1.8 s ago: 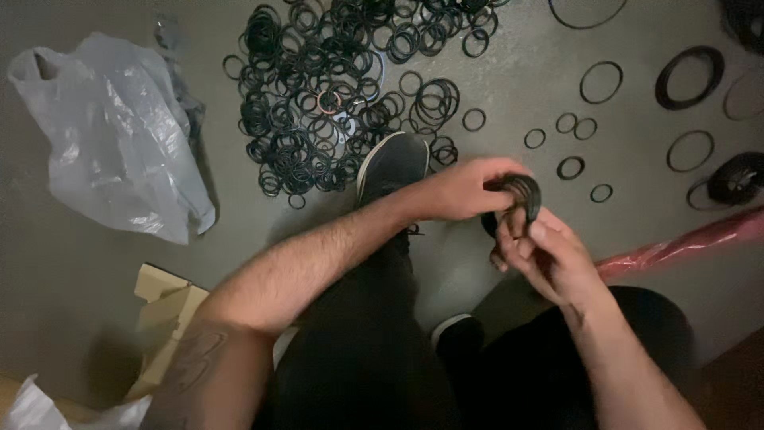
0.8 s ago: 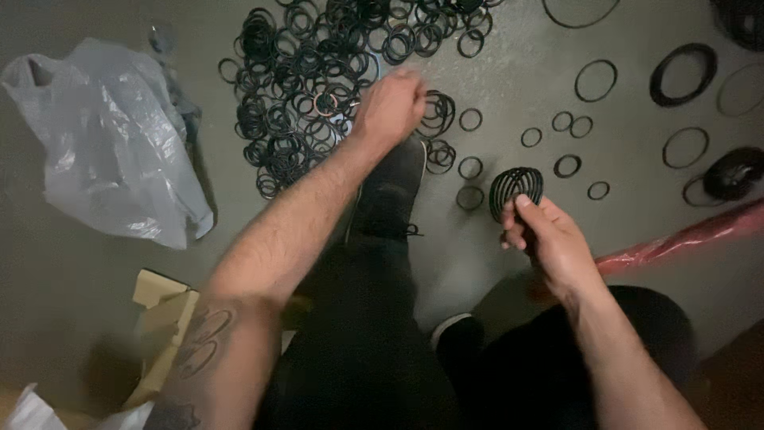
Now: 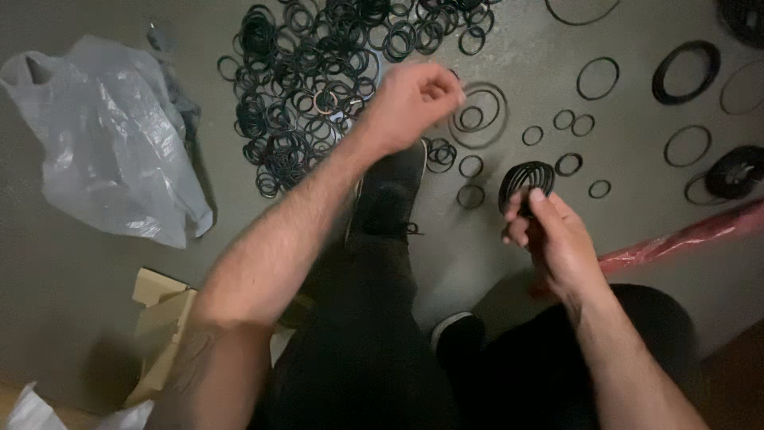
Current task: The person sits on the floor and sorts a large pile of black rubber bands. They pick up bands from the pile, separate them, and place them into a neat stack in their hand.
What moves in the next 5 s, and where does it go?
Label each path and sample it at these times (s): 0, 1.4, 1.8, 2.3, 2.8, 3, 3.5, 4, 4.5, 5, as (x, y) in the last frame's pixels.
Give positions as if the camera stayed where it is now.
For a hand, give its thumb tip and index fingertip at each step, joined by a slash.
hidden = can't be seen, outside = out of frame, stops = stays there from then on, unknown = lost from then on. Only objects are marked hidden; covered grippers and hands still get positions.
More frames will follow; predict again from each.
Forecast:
thick bundle of black rubber bands: (526, 188) (513, 190) (540, 195) (541, 198) (540, 197) (548, 194) (557, 186) (602, 192) (615, 209) (598, 198)
black rubber band: (479, 115) (508, 189) hidden hidden hidden hidden hidden hidden hidden hidden
thin black rubber band: hidden (472, 114) (472, 114) (472, 114) (466, 124) (495, 140) (531, 181) (560, 181) (596, 210) (574, 198)
left hand: (462, 98)/(460, 99) (504, 174)/(508, 175) (461, 116)/(454, 105) (457, 106)/(450, 109) (451, 111)/(448, 124) (484, 130)/(477, 129) (527, 166)/(523, 159) (559, 165)/(557, 162) (589, 216)/(586, 179) (588, 179)/(588, 171)
right hand: (533, 194)/(516, 205) (518, 207)/(502, 220) (536, 201)/(519, 209) (538, 205)/(517, 216) (532, 202)/(516, 213) (542, 199)/(526, 208) (542, 204)/(536, 207) (585, 201)/(578, 207) (633, 231)/(611, 237) (613, 216)/(592, 218)

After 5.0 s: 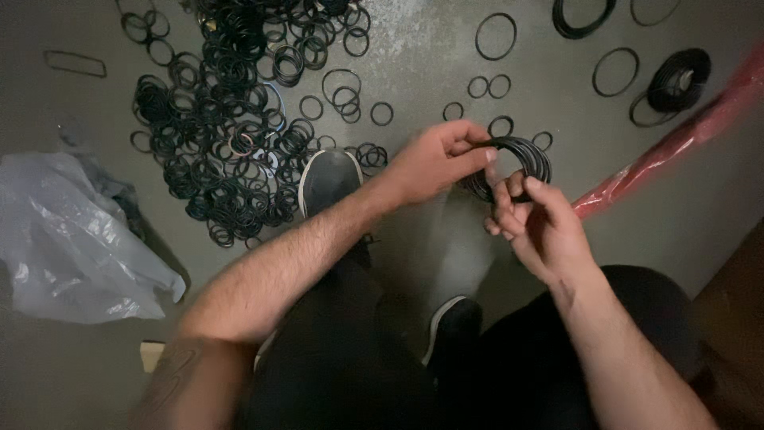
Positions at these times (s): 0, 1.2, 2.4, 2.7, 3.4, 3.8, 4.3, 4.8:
thick bundle of black rubber bands: (511, 168) (512, 170) (447, 166) (407, 172) (373, 184) (377, 185) (381, 184) (443, 144)
thin black rubber band: (497, 171) (492, 172) (430, 54) stops
small bunch of black rubber bands: hidden hidden hidden hidden hidden (210, 208) (211, 204) (190, 204)
left hand: (493, 154)/(496, 143) (500, 165)/(495, 168) (264, 148)/(246, 156) (281, 204)/(264, 210) (249, 207)/(241, 201) (221, 208)/(215, 205) (213, 195)/(213, 189) (209, 199)/(192, 198)
right hand: (529, 183)/(513, 189) (506, 183)/(491, 205) (446, 171)/(437, 180) (403, 179)/(399, 188) (371, 189)/(370, 199) (374, 188)/(374, 197) (377, 190)/(375, 199) (455, 152)/(455, 162)

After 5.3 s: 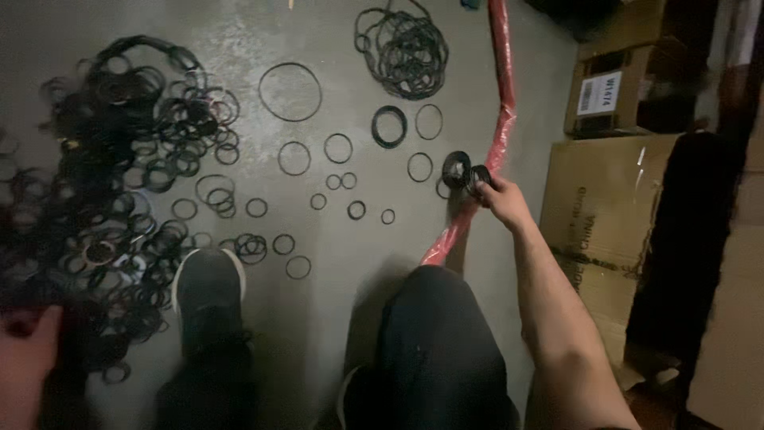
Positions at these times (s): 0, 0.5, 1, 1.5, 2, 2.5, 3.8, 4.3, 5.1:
thick bundle of black rubber bands: (476, 182) (459, 173) (471, 177) (471, 175) (471, 173) (469, 172) (465, 178) stops
small bunch of black rubber bands: (15, 335) (19, 338) (23, 341) (25, 342) (22, 340) (19, 348) (262, 268) (261, 275) (289, 266)
left hand: (55, 305)/(39, 318) (51, 315)/(32, 327) (56, 324)/(38, 340) (59, 327)/(42, 343) (54, 330)/(36, 343) (52, 333)/(39, 353) (238, 260)/(234, 256) (244, 259)/(234, 248) (211, 257)/(208, 250)
right hand: (480, 184)/(478, 192) (451, 184)/(467, 171) (463, 186)/(477, 179) (463, 187)/(475, 178) (471, 180)/(471, 178) (482, 175)/(485, 174) (298, 256)/(289, 265) (295, 263)/(278, 272) (312, 257)/(303, 274)

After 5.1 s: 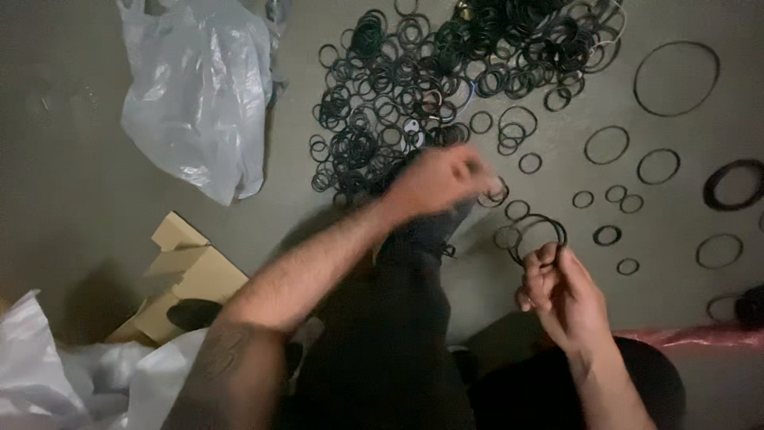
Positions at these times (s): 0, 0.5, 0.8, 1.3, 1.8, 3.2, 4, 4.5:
small bunch of black rubber bands: (537, 240) (542, 246) (534, 241) (493, 201) (491, 188) (537, 200) (540, 203) (522, 212)
left hand: (493, 182)/(484, 172) (420, 110)/(413, 104) (415, 105)/(411, 106) (353, 118)/(355, 118) (377, 132)/(373, 130) (486, 177)/(493, 187) outside (477, 180)/(475, 158)
right hand: (565, 251)/(544, 258) (560, 252)/(549, 273) (549, 247)/(535, 266) (512, 208)/(492, 216) (497, 193)/(481, 201) (531, 208)/(513, 216) (541, 218)/(520, 228) (529, 224)/(506, 237)

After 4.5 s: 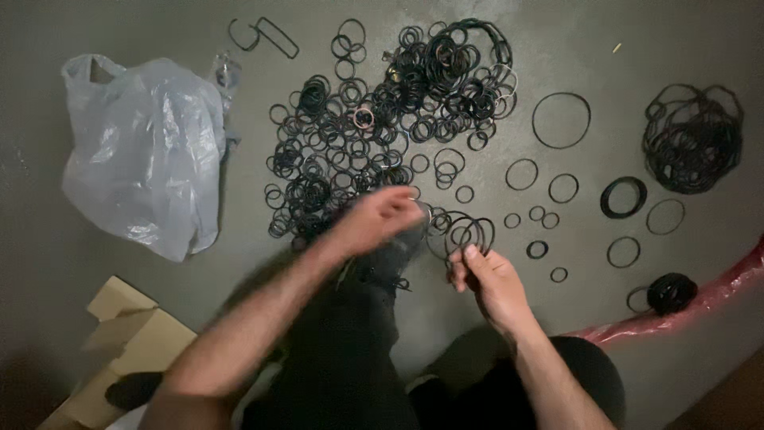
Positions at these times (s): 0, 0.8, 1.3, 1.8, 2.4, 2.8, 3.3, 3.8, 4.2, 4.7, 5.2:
small bunch of black rubber bands: (462, 236) (459, 236) (444, 241) (442, 237) (445, 235) (447, 236) (447, 235) (452, 237) (463, 232) (474, 228) (574, 221)
fine black rubber band: hidden hidden hidden hidden hidden (314, 150) (314, 152) (350, 178) (383, 203) (432, 239) (524, 218)
left hand: (420, 212)/(416, 194) (446, 221)/(445, 213) (403, 215)/(390, 213) (317, 174)/(312, 173) (310, 151)/(308, 147) (321, 154)/(322, 143) (319, 154)/(321, 153) (290, 162)/(287, 164) (397, 192)/(393, 188) (429, 213)/(429, 208) (434, 223)/(419, 199)
right hand: (469, 246)/(452, 259) (478, 248)/(461, 257) (461, 245)/(443, 263) (449, 241)/(434, 258) (452, 240)/(437, 258) (453, 240)/(437, 256) (455, 241)/(438, 255) (451, 244)/(436, 256) (449, 248)/(445, 240) (461, 240)/(457, 246) (555, 218)/(545, 229)

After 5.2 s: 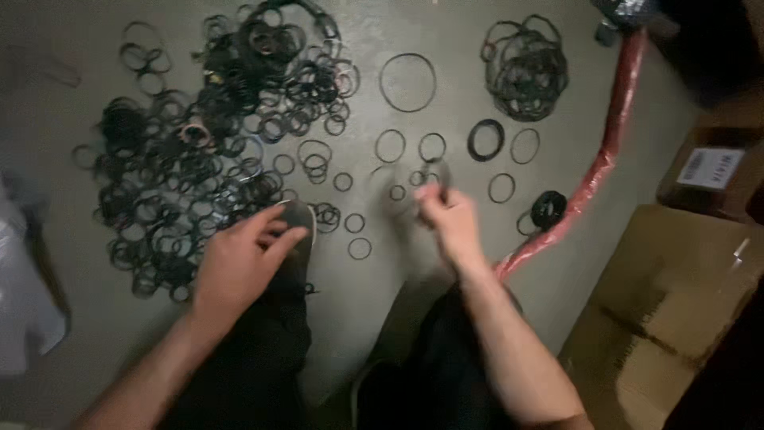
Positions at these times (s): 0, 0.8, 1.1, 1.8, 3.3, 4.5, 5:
small bunch of black rubber bands: (438, 182) (560, 143) (559, 142) (368, 240) (353, 244) (356, 248) (368, 246)
fine black rubber band: (396, 191) (531, 146) (527, 147) hidden hidden hidden hidden
left hand: (300, 230)/(280, 209) (267, 263)/(258, 245) (267, 255)/(255, 238) (168, 206)/(165, 211) (141, 301)/(127, 298) (130, 208)/(121, 211) (127, 182)/(137, 184)
right hand: (420, 184)/(417, 197) (547, 145)/(545, 145) (554, 133)/(550, 148) (374, 245)/(370, 258) (358, 250)/(359, 266) (359, 251)/(360, 271) (370, 252)/(366, 264)

